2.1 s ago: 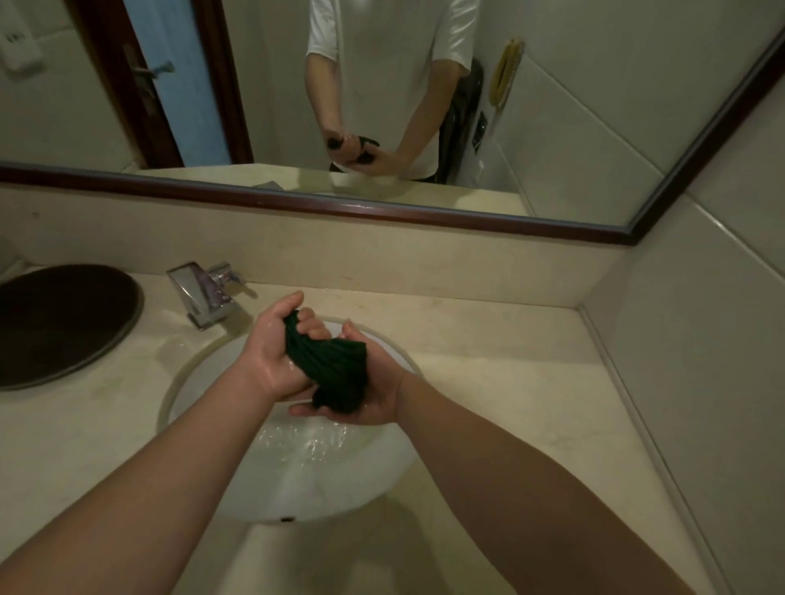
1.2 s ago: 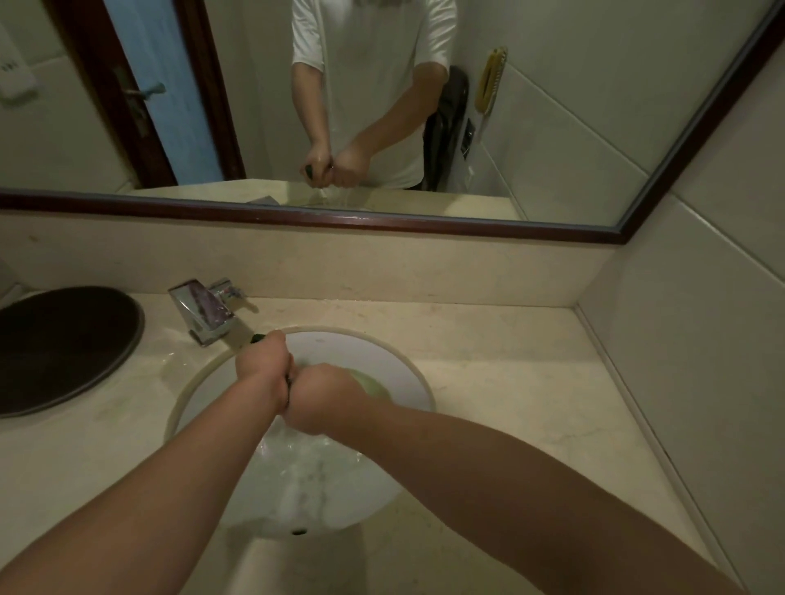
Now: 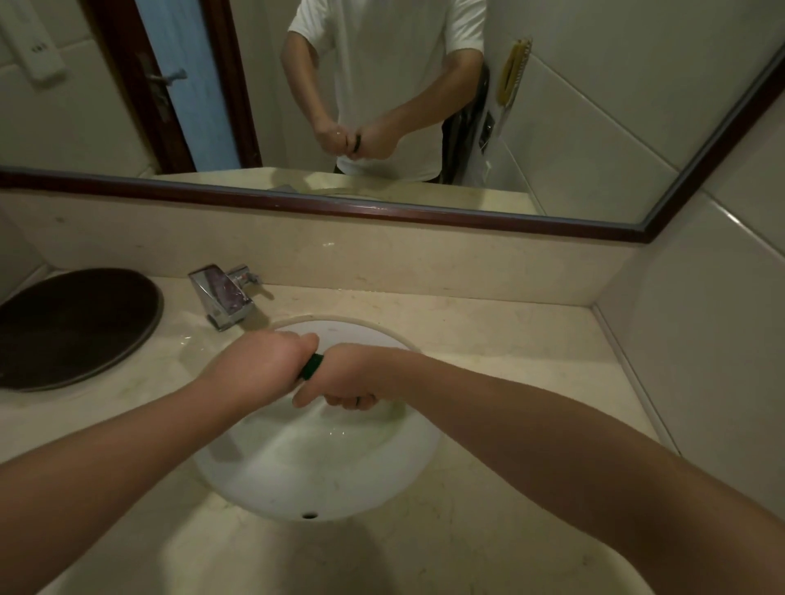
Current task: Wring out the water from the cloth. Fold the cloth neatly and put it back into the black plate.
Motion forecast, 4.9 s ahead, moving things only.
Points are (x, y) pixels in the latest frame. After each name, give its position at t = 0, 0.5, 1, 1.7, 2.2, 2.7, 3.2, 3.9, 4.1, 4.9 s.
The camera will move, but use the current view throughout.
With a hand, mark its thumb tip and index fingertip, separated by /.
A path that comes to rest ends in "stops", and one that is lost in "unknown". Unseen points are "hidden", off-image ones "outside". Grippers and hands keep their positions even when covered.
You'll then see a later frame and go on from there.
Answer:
dark green cloth: (312, 366) (320, 392) (327, 354) (326, 339) (310, 352) (314, 369) (343, 366) (287, 320) (246, 306) (159, 281)
left hand: (304, 364)/(299, 357) (315, 406)/(307, 413) (302, 399)/(305, 329) (299, 322)/(305, 316) (305, 359)/(308, 368) (328, 390)/(317, 393) (357, 369)/(346, 361) (286, 296)/(295, 273) (224, 248)/(247, 247) (62, 167)/(101, 179)
right hand: (301, 402)/(323, 391) (335, 396)/(338, 393) (324, 363)/(335, 379) (321, 327)/(323, 354) (312, 320)/(323, 346) (322, 352)/(336, 363) (348, 322)/(338, 361) (276, 282)/(281, 283) (256, 262)/(261, 278) (239, 295)/(241, 298)

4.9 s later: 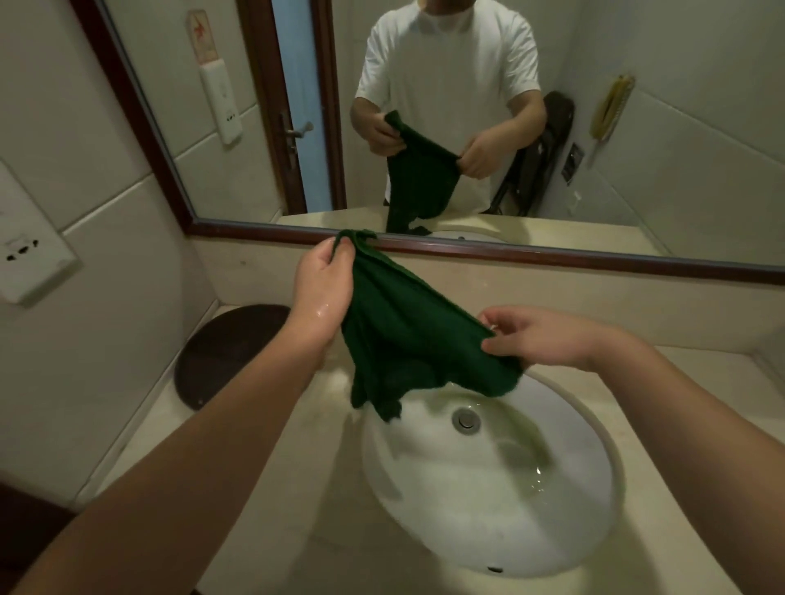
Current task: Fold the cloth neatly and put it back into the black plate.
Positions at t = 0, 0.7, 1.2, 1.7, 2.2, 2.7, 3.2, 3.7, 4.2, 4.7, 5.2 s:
dark green cloth: (411, 334) (386, 421) (376, 395) (381, 404) (378, 396) (348, 355) (369, 315) (336, 298) (314, 280) (289, 491) (322, 446)
left hand: (346, 234)/(370, 242) (365, 295)/(377, 303) (395, 321)/(395, 299) (386, 313)/(391, 302) (382, 292)/(388, 293) (324, 255)/(337, 255) (279, 222)/(295, 226) (257, 194)/(271, 203) (232, 190)/(245, 196) (199, 504)/(213, 505) (288, 377)/(292, 383)
right hand: (479, 347)/(474, 350) (401, 321)/(386, 329) (393, 308)/(397, 305) (392, 306)/(401, 305) (379, 316)/(401, 306) (422, 330)/(421, 315) (415, 241)/(420, 243) (392, 215)/(394, 220) (375, 222)/(373, 225) (323, 532)/(324, 539) (366, 392)/(369, 401)

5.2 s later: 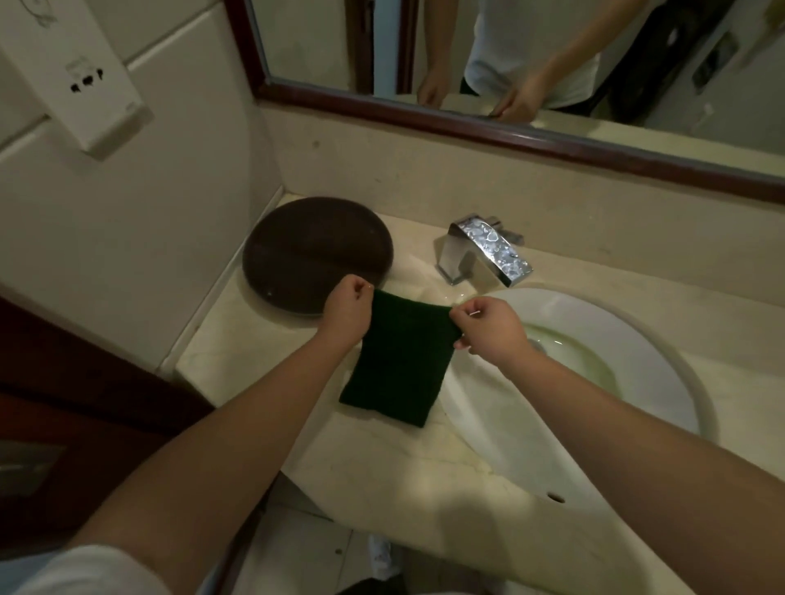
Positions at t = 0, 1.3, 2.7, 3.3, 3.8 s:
dark green cloth: (400, 358) (398, 400) (367, 300) (345, 276) (344, 274)
left hand: (368, 282)/(371, 288) (349, 447)/(357, 427) (325, 301)/(359, 302) (325, 276)/(308, 271) (354, 298)/(338, 285)
right hand: (454, 311)/(455, 320) (443, 440)/(440, 437) (379, 267)/(381, 261) (363, 250)/(371, 239) (388, 286)/(371, 260)

